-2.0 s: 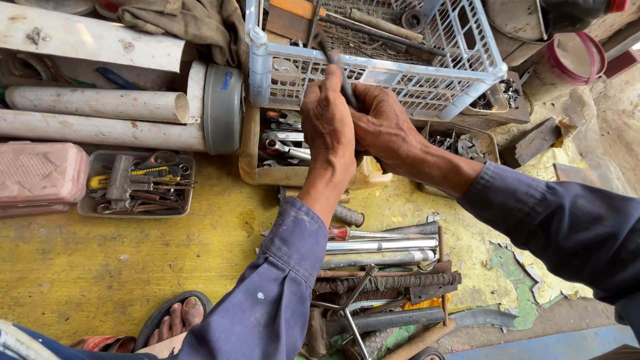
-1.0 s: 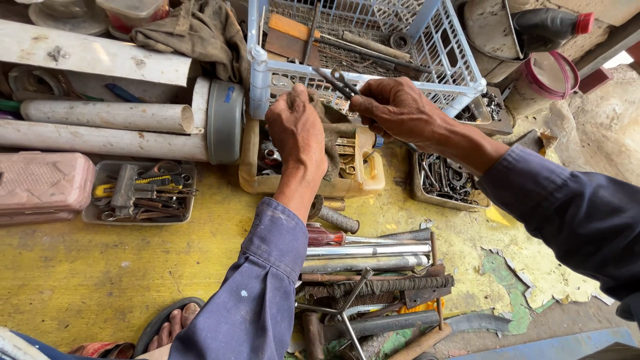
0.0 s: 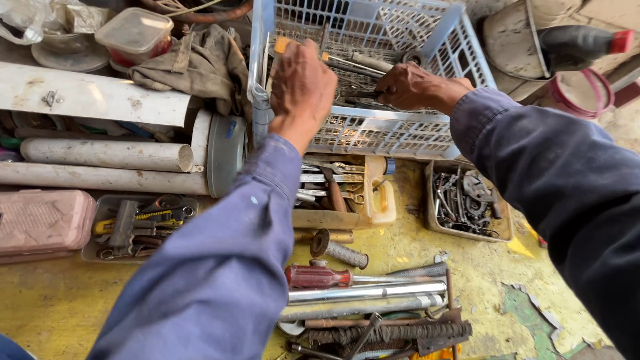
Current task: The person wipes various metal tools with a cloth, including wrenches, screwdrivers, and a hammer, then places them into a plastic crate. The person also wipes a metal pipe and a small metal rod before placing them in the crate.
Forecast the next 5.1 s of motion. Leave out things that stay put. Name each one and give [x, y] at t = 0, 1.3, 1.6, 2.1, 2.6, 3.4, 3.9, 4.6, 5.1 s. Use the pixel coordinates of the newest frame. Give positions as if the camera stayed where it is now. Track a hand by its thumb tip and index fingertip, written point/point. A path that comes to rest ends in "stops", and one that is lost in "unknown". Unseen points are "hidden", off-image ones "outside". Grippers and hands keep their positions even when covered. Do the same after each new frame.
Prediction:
long dark metal rod: [355, 68] [343, 80] [332, 78] [355, 91] stops
tool with pale cylindrical handle: [372, 62] [372, 62] [372, 62] [372, 62] [372, 62] [351, 72] [356, 77] [350, 77] [347, 79]
short rusty metal socket: hidden hidden hidden [414, 101] [414, 101] [414, 101] [413, 98] [405, 92] [405, 92]
left hand: [315, 66]/[317, 63] [324, 86]/[316, 95] [324, 86]/[316, 90] [326, 90]/[318, 92] [328, 88]/[319, 92] [326, 87]/[317, 89] [323, 86]/[318, 89] [333, 92]/[318, 103] [331, 89]/[320, 101]
right hand: [382, 98]/[377, 93] [352, 90]/[345, 82] [336, 84]/[330, 85] [414, 61]/[415, 63] [400, 88]/[402, 83] [423, 78]/[410, 72] [424, 96]/[425, 94] [416, 126]/[415, 127] [418, 128]/[409, 135]

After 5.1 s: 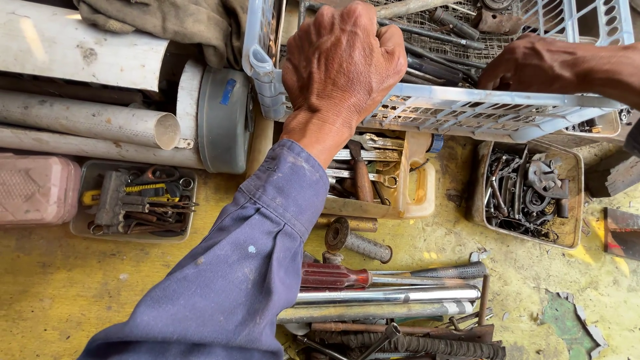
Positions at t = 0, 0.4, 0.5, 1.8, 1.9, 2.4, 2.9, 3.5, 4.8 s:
dirty olive wiping cloth: hidden hidden hidden hidden hidden hidden outside [420, 102] [482, 48]
tool with pale cylindrical handle: [412, 6] [412, 6] [414, 5] [453, 29] [451, 29] [450, 35] [522, 95] stops
thin bent flat metal bar: hidden hidden hidden hidden hidden hidden outside outside [582, 25]
left hand: [381, 27]/[361, 50] [380, 25]/[361, 42] [382, 24]/[361, 42] outside/[366, 7] outside/[362, 17] outside/[367, 22] outside/[357, 6] unknown
right hand: [500, 79]/[481, 88] [521, 63]/[517, 71] [530, 56]/[525, 66] [463, 50]/[467, 39] [456, 59]/[455, 44] [451, 45]/[452, 40] outside outside/[575, 64] [548, 135]/[493, 120]

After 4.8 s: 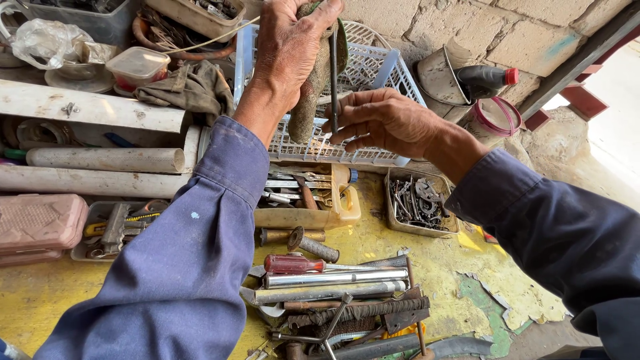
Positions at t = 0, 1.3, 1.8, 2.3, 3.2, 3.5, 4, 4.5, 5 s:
dirty olive wiping cloth: [314, 85] [311, 87] [315, 93] [312, 100] [325, 116] [340, 124] [349, 142] [346, 152] [343, 153]
thin bent flat metal bar: [334, 75] [328, 79] [333, 81] [331, 79] [342, 99] [352, 107] [362, 131] [356, 137] [357, 136]
left hand: [338, 7]/[338, 2] [325, 13]/[328, 24] [347, 28]/[348, 22] [352, 38]/[347, 28] [353, 60]/[354, 60] [363, 74]/[364, 74] [372, 97]/[372, 96] [368, 108]/[367, 106] [366, 111]/[366, 114]
right hand: [346, 110]/[332, 113] [338, 128]/[335, 129] [337, 127]/[331, 127] [334, 121]/[322, 112] [333, 131]/[330, 137] [380, 130]/[371, 132] [426, 176]/[424, 178] [406, 187]/[405, 182] [394, 183]/[392, 183]

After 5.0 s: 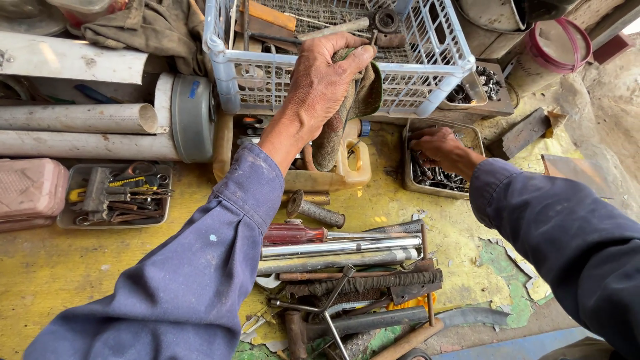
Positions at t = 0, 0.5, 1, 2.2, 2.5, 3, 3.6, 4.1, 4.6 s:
dirty olive wiping cloth: [342, 110] [342, 113] [345, 112] [327, 96] [331, 99] [311, 99] [286, 99] [349, 83] [380, 176]
thin bent flat metal bar: [360, 88] [360, 91] [361, 91] [339, 77] [343, 79] [319, 66] [377, 26] hidden hidden
flanged metal grip handle: [316, 211] [316, 211] [316, 211] [316, 211] [316, 211] [316, 211] [316, 211] [316, 211] [333, 219]
left hand: [372, 52]/[373, 57] [375, 53]/[375, 56] [375, 54]/[377, 56] [348, 25]/[352, 25] [345, 30]/[355, 36] [291, 26]/[297, 21] [271, 36]/[278, 35] [338, 29]/[353, 69] [317, 209]/[318, 202]
right hand: [412, 139]/[410, 139] [415, 135]/[413, 138] [430, 133]/[428, 133] [436, 138]/[432, 133] [409, 148]/[408, 155] [341, 107]/[339, 124] [363, 45]/[366, 39] [349, 106]/[354, 92] [380, 151]/[380, 162]

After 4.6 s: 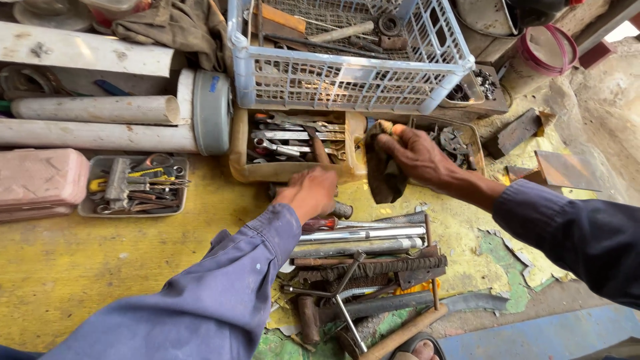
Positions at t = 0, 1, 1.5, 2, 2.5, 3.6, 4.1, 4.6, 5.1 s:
dirty olive wiping cloth: [383, 165] [367, 143] [355, 133] [384, 164] [378, 127] [412, 61] [377, 21] [392, 174] [361, 176]
flanged metal grip handle: [338, 208] [355, 156] [351, 137] [360, 129] [362, 102] [344, 18] [316, 15] [325, 15] [325, 15]
red-handled screwdriver: [333, 223] [333, 223] [333, 223] [333, 223] [333, 223] [333, 223] [333, 223] [337, 226] [352, 158]
left hand: [323, 198]/[323, 193] [352, 128]/[354, 141] [342, 102]/[335, 127] [363, 101]/[360, 101] [367, 76]/[341, 114] [310, 16]/[300, 38] [336, 130]/[331, 132] [313, 236]/[309, 213] [336, 130]/[330, 140]
right hand: [383, 141]/[383, 152] [364, 161]/[355, 126] [354, 164]/[349, 118] [369, 152]/[354, 135] [359, 146]/[367, 133] [373, 47]/[382, 32] [370, 7]/[359, 6] [382, 151]/[382, 159] [369, 178]/[357, 166]

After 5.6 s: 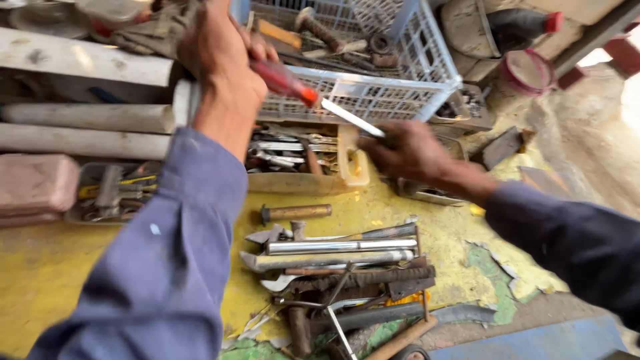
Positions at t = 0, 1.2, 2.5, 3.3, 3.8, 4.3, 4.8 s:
dirty olive wiping cloth: [392, 150] [369, 173] [412, 57] [411, 104] [384, 189] [368, 197] [414, 158]
red-handled screwdriver: [316, 99] [331, 117] [317, 64] [310, 101] stops
shiny chrome pipe: [342, 246] [342, 246] [342, 246] [342, 246] [359, 248] [355, 237] [362, 172]
left hand: outside/[244, 30] [305, 27]/[295, 72] [225, 5]/[232, 31] [340, 236]/[331, 218] [334, 249]/[330, 243] [341, 235]/[333, 236] [360, 183]/[352, 182]
right hand: [360, 146]/[367, 154] [337, 128]/[333, 152] [387, 62]/[414, 55] [422, 71]/[402, 87] [373, 175]/[371, 184] [364, 194]/[364, 203] [411, 165]/[405, 153]

